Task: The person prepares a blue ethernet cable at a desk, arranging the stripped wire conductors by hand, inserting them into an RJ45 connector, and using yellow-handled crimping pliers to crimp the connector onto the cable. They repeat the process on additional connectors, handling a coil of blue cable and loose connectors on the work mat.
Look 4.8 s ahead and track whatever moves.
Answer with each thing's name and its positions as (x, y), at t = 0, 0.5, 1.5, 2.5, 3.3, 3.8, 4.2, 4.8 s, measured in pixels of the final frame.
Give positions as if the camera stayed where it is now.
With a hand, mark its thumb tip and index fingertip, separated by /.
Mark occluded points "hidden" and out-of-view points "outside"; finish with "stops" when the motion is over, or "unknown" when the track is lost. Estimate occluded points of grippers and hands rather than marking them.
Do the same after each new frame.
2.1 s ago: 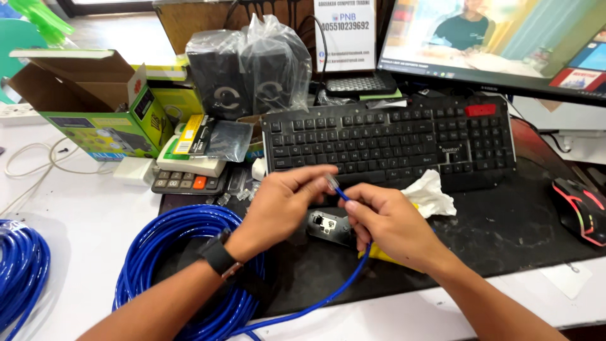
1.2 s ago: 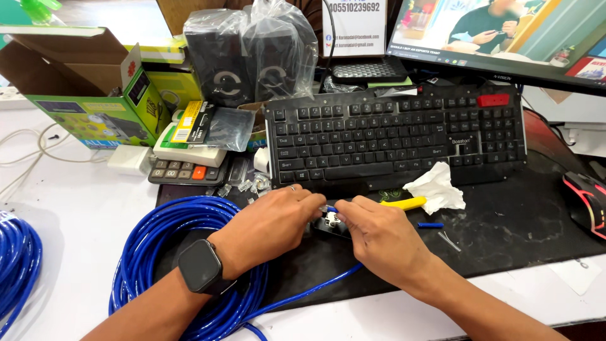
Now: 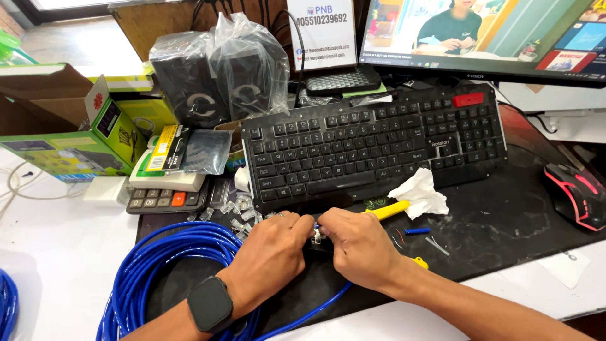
clear RJ45 connector: hidden hidden (309, 217) (310, 216) hidden hidden hidden (322, 193)
left hand: (303, 239)/(303, 233) (295, 228)/(304, 218) (293, 229)/(299, 225) (304, 228)/(307, 217) (305, 239)/(303, 237) (300, 246)/(307, 238) (304, 243)/(307, 237) (314, 215)/(325, 191)
right hand: (332, 231)/(324, 229) (320, 216)/(320, 221) (331, 221)/(329, 232) (332, 217)/(326, 230) (328, 229)/(329, 238) (325, 231)/(328, 235) (326, 233)/(325, 236) (332, 207)/(320, 206)

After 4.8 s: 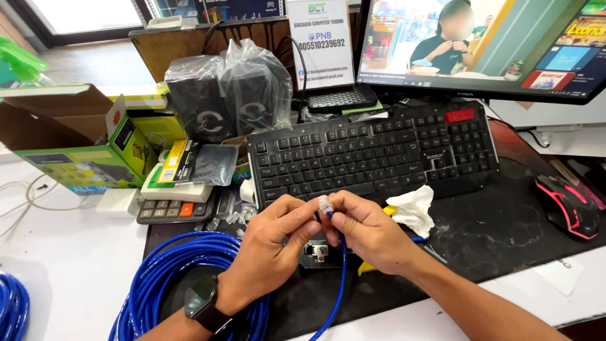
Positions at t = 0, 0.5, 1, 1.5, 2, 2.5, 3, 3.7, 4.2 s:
clear RJ45 connector: (324, 204) (321, 220) (321, 221) (329, 229) (337, 238) (328, 221) (322, 217) stops
left hand: (316, 225)/(326, 201) (316, 225)/(324, 208) (316, 225)/(325, 211) (320, 234)/(336, 217) (318, 241)/(342, 225) (324, 230)/(328, 207) (322, 229)/(324, 205) (317, 224)/(324, 197) (317, 224)/(325, 198)
right hand: (334, 218)/(322, 217) (327, 224)/(318, 222) (320, 233)/(313, 223) (324, 233)/(323, 225) (331, 235)/(327, 229) (330, 241)/(317, 248) (328, 236)/(318, 246) (334, 234)/(324, 240) (333, 234)/(322, 240)

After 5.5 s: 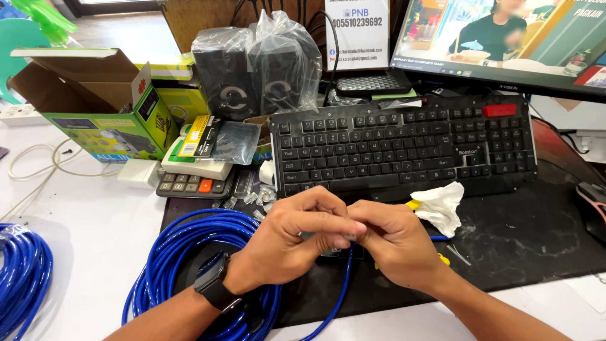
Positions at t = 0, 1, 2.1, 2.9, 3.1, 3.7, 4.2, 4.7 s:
coiled blue ethernet cable: (208, 228) (208, 228) (211, 227) (209, 227) (208, 229) (161, 245) (169, 242) (175, 243)
clear RJ45 connector: hidden (339, 215) hidden (324, 217) (330, 211) (356, 208) (360, 200) (344, 194)
left hand: (343, 241)/(361, 231) (331, 214)/(345, 203) (327, 234)/(321, 237) (334, 224)/(324, 226) (333, 237)/(323, 226) (326, 202)/(327, 202) (345, 206)/(349, 199) (329, 191)/(340, 197)
right hand: (350, 231)/(343, 231) (357, 229)/(354, 219) (343, 231)/(339, 233) (338, 222)/(333, 227) (342, 218)/(334, 217) (338, 217)/(332, 214) (345, 214)/(343, 193) (383, 284)/(370, 227)

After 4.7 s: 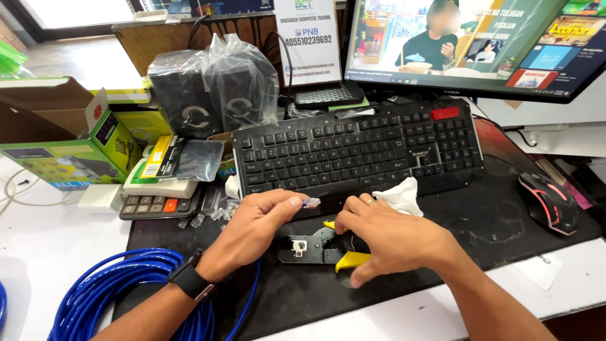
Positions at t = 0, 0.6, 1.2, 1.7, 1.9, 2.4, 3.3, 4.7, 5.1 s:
clear RJ45 connector: (312, 202) (309, 206) (276, 162) (297, 175) (295, 172) (284, 170) (293, 174) hidden hidden
yellow-handled crimping pliers: (335, 248) (337, 247) (343, 221) (354, 174) (352, 179) (351, 183) (340, 196) (331, 206) (326, 207)
left hand: (297, 201)/(310, 205) (300, 210)/(306, 201) (272, 170)/(271, 153) (290, 184)/(290, 172) (288, 181)/(290, 171) (276, 179)/(294, 173) (283, 182)/(297, 172) (283, 188)/(291, 185) (280, 190)/(286, 195)
right hand: (358, 287)/(341, 232) (365, 278)/(335, 215) (368, 246)/(351, 204) (388, 186)/(338, 189) (385, 206)/(337, 192) (333, 228)/(361, 174) (341, 229)/(336, 170) (340, 239)/(317, 182) (338, 239)/(306, 193)

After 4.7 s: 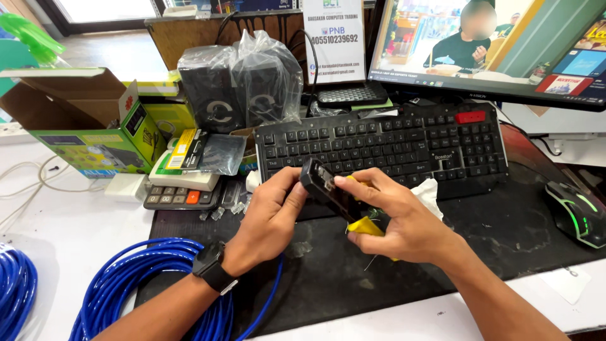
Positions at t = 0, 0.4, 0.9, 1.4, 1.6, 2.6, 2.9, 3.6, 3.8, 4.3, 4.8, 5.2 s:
yellow-handled crimping pliers: (350, 206) (345, 206) (339, 212) (341, 204) (339, 203) (335, 207) (335, 207) (343, 201) (347, 199) (352, 205) (354, 202) (364, 208)
left hand: (302, 185)/(310, 182) (298, 187)/(304, 192) (291, 195)/(292, 199) (300, 184)/(312, 183) (298, 182)/(305, 195) (283, 179)/(301, 199) (292, 180)/(290, 207) (296, 181)/(292, 206) (299, 184)/(294, 206) (306, 193)/(302, 215) (303, 195)/(298, 207) (314, 204)/(314, 212)
right hand: (356, 239)/(336, 181) (353, 239)/(324, 192) (349, 244)/(317, 198) (349, 237)/(321, 187) (346, 239)/(322, 184) (344, 242)/(315, 192) (344, 236)/(311, 194) (351, 222)/(363, 170) (352, 209)/(364, 173) (364, 211)/(373, 194) (367, 204)/(378, 192) (379, 211)/(389, 198)

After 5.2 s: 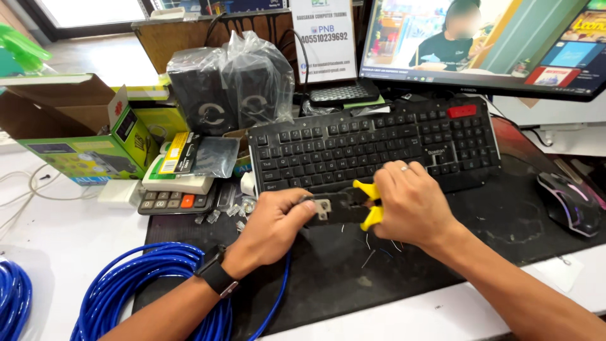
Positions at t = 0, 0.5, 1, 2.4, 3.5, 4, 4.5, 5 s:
yellow-handled crimping pliers: (360, 206) (366, 209) (366, 207) (365, 207) (373, 212) (373, 211) (370, 210) (366, 210)
left hand: (311, 204)/(311, 212) (317, 210)/(321, 211) (311, 199)/(327, 204) (319, 207)/(325, 205) (319, 222)/(327, 207) (319, 221)/(330, 207) (319, 211)/(325, 211) (317, 210)/(314, 216)
right hand: (375, 207)/(385, 195) (381, 205)/(393, 195) (380, 204)/(391, 191) (378, 202)/(387, 184) (388, 205)/(400, 194) (388, 206)/(399, 191) (387, 209)/(390, 185) (377, 208)/(383, 180)

